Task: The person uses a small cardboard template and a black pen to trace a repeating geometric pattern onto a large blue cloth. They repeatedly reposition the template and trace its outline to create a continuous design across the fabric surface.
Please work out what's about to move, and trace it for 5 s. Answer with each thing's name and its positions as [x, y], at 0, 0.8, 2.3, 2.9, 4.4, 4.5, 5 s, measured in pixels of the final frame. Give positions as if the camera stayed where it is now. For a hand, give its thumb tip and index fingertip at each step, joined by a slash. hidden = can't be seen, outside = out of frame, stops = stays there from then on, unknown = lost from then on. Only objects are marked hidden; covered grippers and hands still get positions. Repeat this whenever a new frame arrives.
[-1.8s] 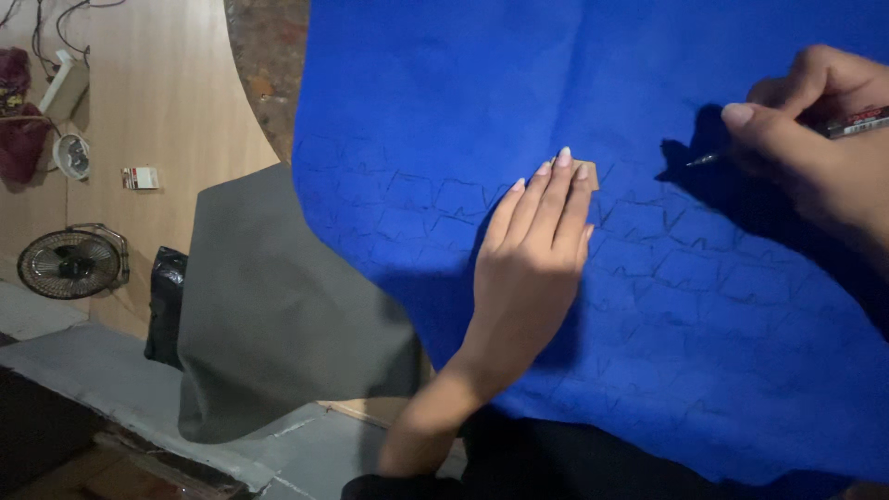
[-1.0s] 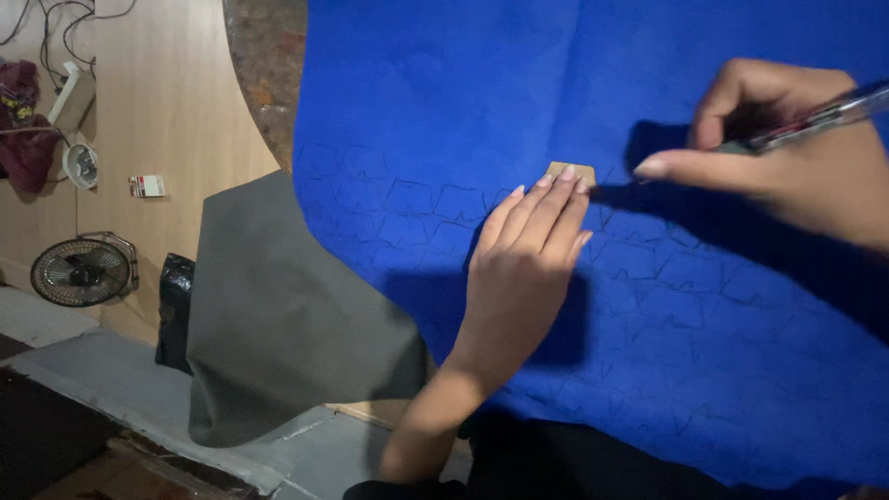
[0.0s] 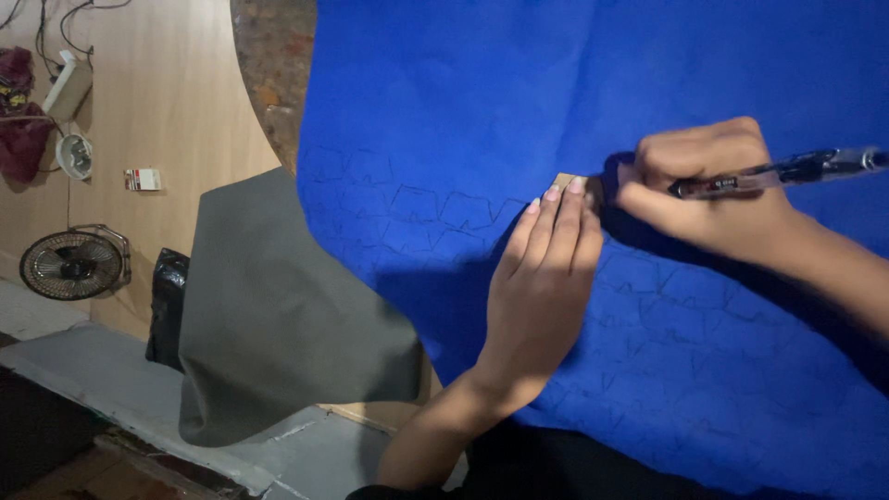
small cardboard template: [576, 189] [566, 193] [572, 204] [569, 204] [559, 179] [557, 178] [565, 182]
black gel pen: [750, 179] [693, 131] [665, 139] [655, 153] [654, 219] [649, 221] [688, 201]
left hand: [583, 242]/[591, 201] [589, 232]/[587, 201] [578, 276]/[574, 221] [576, 266]/[573, 210] [560, 144]/[576, 100] [558, 130]/[577, 100] [546, 134]/[571, 101]
right hand: [614, 168]/[690, 198] [568, 140]/[634, 162] [558, 165]/[607, 184] [554, 162]/[596, 191] [541, 202]/[572, 224] [541, 208]/[583, 226] [575, 195]/[623, 221]

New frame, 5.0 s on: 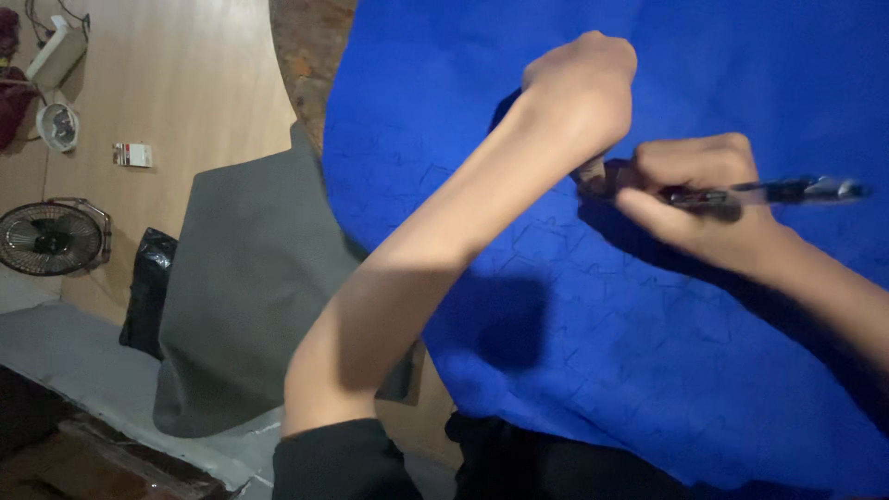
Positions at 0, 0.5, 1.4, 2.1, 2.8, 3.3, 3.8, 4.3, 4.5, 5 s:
small cardboard template: [594, 178] [595, 178] [592, 182] [601, 180] [630, 156] [629, 128] [631, 125] [630, 130] [637, 138] [673, 166]
black gel pen: [736, 194] [726, 225] [734, 212] [764, 187] [821, 151] [837, 166] [814, 173] [854, 157] outside outside
large blue cloth: [625, 226] [625, 226] [625, 226] [625, 226] [625, 226] [625, 226] [625, 226] [625, 226] [661, 219] [711, 226]
left hand: [582, 128]/[606, 99] [579, 130]/[599, 104] [578, 128]/[604, 104] [574, 168]/[591, 119] [616, 214]/[633, 165] [662, 231]/[628, 143] [661, 225]/[629, 144] [658, 231]/[629, 146] [666, 237]/[636, 152] [703, 263]/[673, 186]
right hand: [619, 185]/[667, 212] [615, 186]/[676, 215] [609, 176]/[684, 214] [644, 173]/[703, 205] [691, 136]/[745, 133] [680, 156]/[767, 179] [664, 165]/[743, 186] [724, 131]/[771, 158] [843, 127]/[767, 154] [864, 155]/[837, 154]

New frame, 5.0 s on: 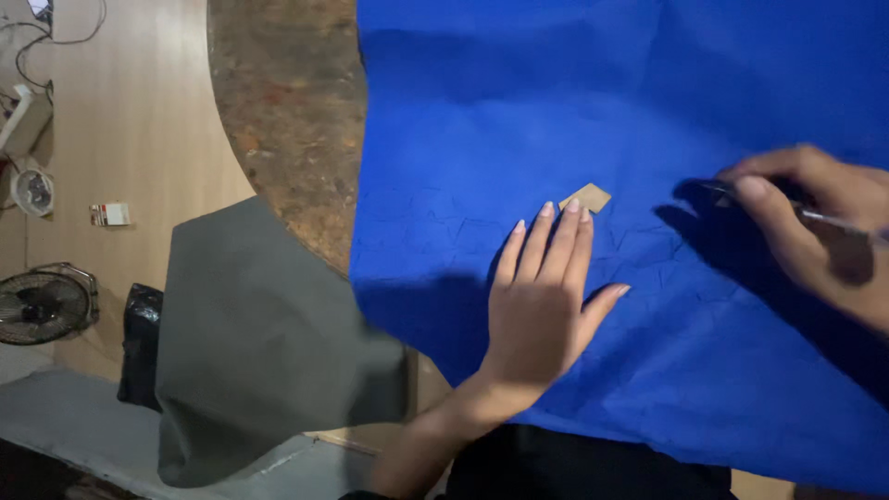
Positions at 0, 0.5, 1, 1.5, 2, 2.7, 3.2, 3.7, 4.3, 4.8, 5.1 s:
small cardboard template: [586, 200] [587, 182] [578, 195] stops
black gel pen: [806, 212] [766, 217] [757, 208] [752, 208] [737, 205] [716, 215] [742, 171] [709, 131] [717, 137] [724, 132] [723, 121]
large blue cloth: [639, 242] [620, 239] stops
left hand: [625, 284]/[588, 219] [557, 218]/[581, 192] [563, 206]/[580, 203] [570, 228]/[592, 203] [562, 225]/[588, 209] [547, 230]/[584, 214] [580, 238]/[594, 205] [580, 250]/[587, 209] [573, 251]/[586, 208] [579, 255]/[586, 210] [578, 257]/[586, 208]
right hand: [744, 177]/[726, 175] [680, 148]/[666, 177] [679, 146]/[661, 174] [670, 150]/[658, 179] [612, 187]/[657, 198] [614, 173]/[668, 216] [635, 145]/[684, 182] [594, 135]/[644, 161] [591, 142]/[635, 167] [599, 133]/[640, 155] [612, 112]/[661, 137]

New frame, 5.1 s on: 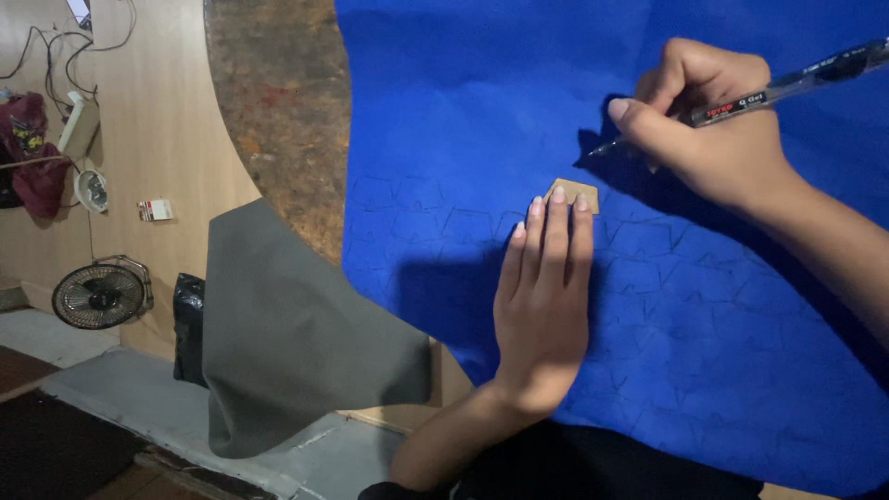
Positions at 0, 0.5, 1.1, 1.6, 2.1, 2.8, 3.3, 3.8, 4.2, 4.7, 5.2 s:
black gel pen: [736, 106] [734, 136] [698, 154] [712, 153] [627, 162] [687, 120] [631, 170] [678, 97] [674, 118] [734, 182] [708, 223]
left hand: [574, 258]/[584, 206] [576, 252]/[584, 208] [564, 258]/[583, 211] [547, 253]/[576, 209] [553, 262]/[587, 255] [553, 257]/[572, 234] [560, 260]/[594, 238] [558, 249]/[574, 210] [560, 238]/[588, 239] [557, 198]/[570, 195] [550, 196]/[558, 184]
right hand: [611, 100]/[664, 126] [607, 136]/[682, 162] [566, 164]/[652, 171] [595, 168]/[638, 188] [529, 178]/[586, 200] [576, 143]/[608, 169] [536, 181]/[570, 205] [577, 135]/[622, 153] [575, 151]/[632, 168] [627, 137]/[655, 170] [569, 207]/[605, 216]

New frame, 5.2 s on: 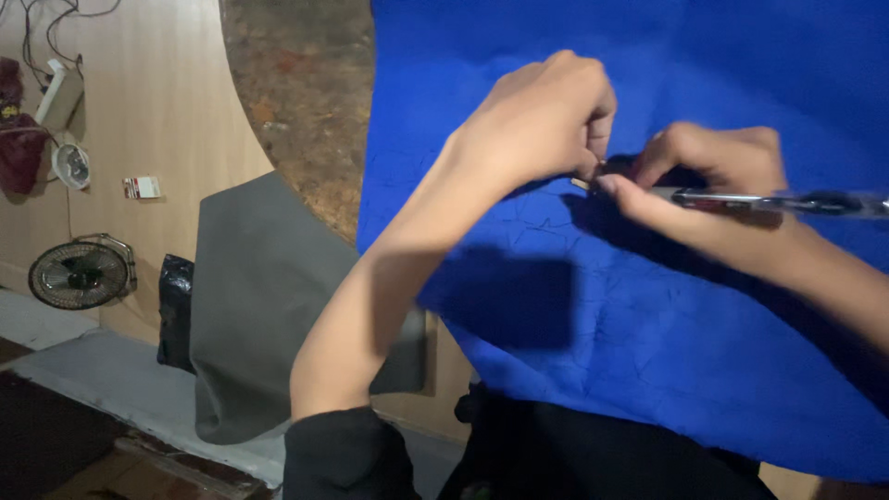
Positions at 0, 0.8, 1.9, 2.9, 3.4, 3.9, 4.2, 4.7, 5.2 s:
small cardboard template: [593, 179] [585, 173] [590, 176] [589, 177] [590, 178] [584, 173] [576, 176] [550, 174] [553, 180]
black gel pen: [750, 201] [696, 207] [710, 212] [720, 206] [738, 191] [812, 82] [794, 115] [776, 125] [762, 132]
left hand: [579, 176]/[588, 162] [561, 154]/[584, 149] [571, 176]/[580, 149] [564, 162]/[582, 151] [571, 177]/[577, 152] [544, 142]/[551, 136] [545, 194]/[578, 159] [538, 223]/[550, 171] [539, 225]/[558, 180]
right hand: [604, 184]/[642, 194] [581, 187]/[615, 204] [596, 188]/[630, 210] [611, 163]/[664, 206] [621, 175]/[681, 204] [745, 36]/[772, 81] [701, 61]/[734, 113] [681, 79]/[716, 128] [680, 85]/[722, 134]

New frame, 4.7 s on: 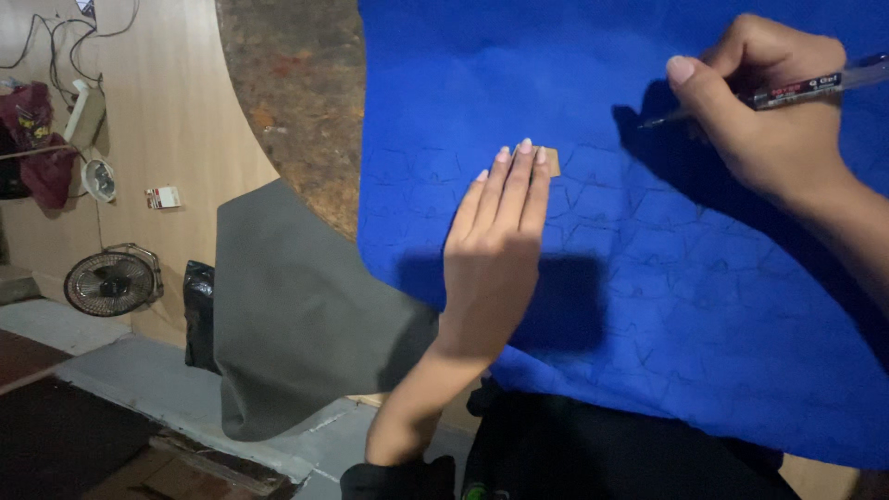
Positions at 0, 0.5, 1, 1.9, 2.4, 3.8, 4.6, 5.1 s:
small cardboard template: [542, 161] [545, 167] [543, 168] [535, 173] [537, 175] [523, 178] [526, 180] [530, 177]
black gel pen: [775, 96] [761, 105] [760, 106] [677, 149] [678, 164] [633, 116] [687, 137] [685, 144]
left hand: [531, 210]/[541, 158] [533, 213]/[549, 166] [530, 222]/[553, 175] [537, 216]/[548, 185] [545, 225]/[550, 183] [552, 226]/[539, 192] [505, 180]/[535, 185] [502, 166]/[524, 171]
right hand: [674, 55]/[712, 103] [673, 61]/[719, 109] [670, 61]/[713, 110] [559, 139]/[625, 167] [562, 165]/[626, 181] [523, 132]/[583, 145] [569, 140]/[644, 162] [576, 135]/[636, 164]

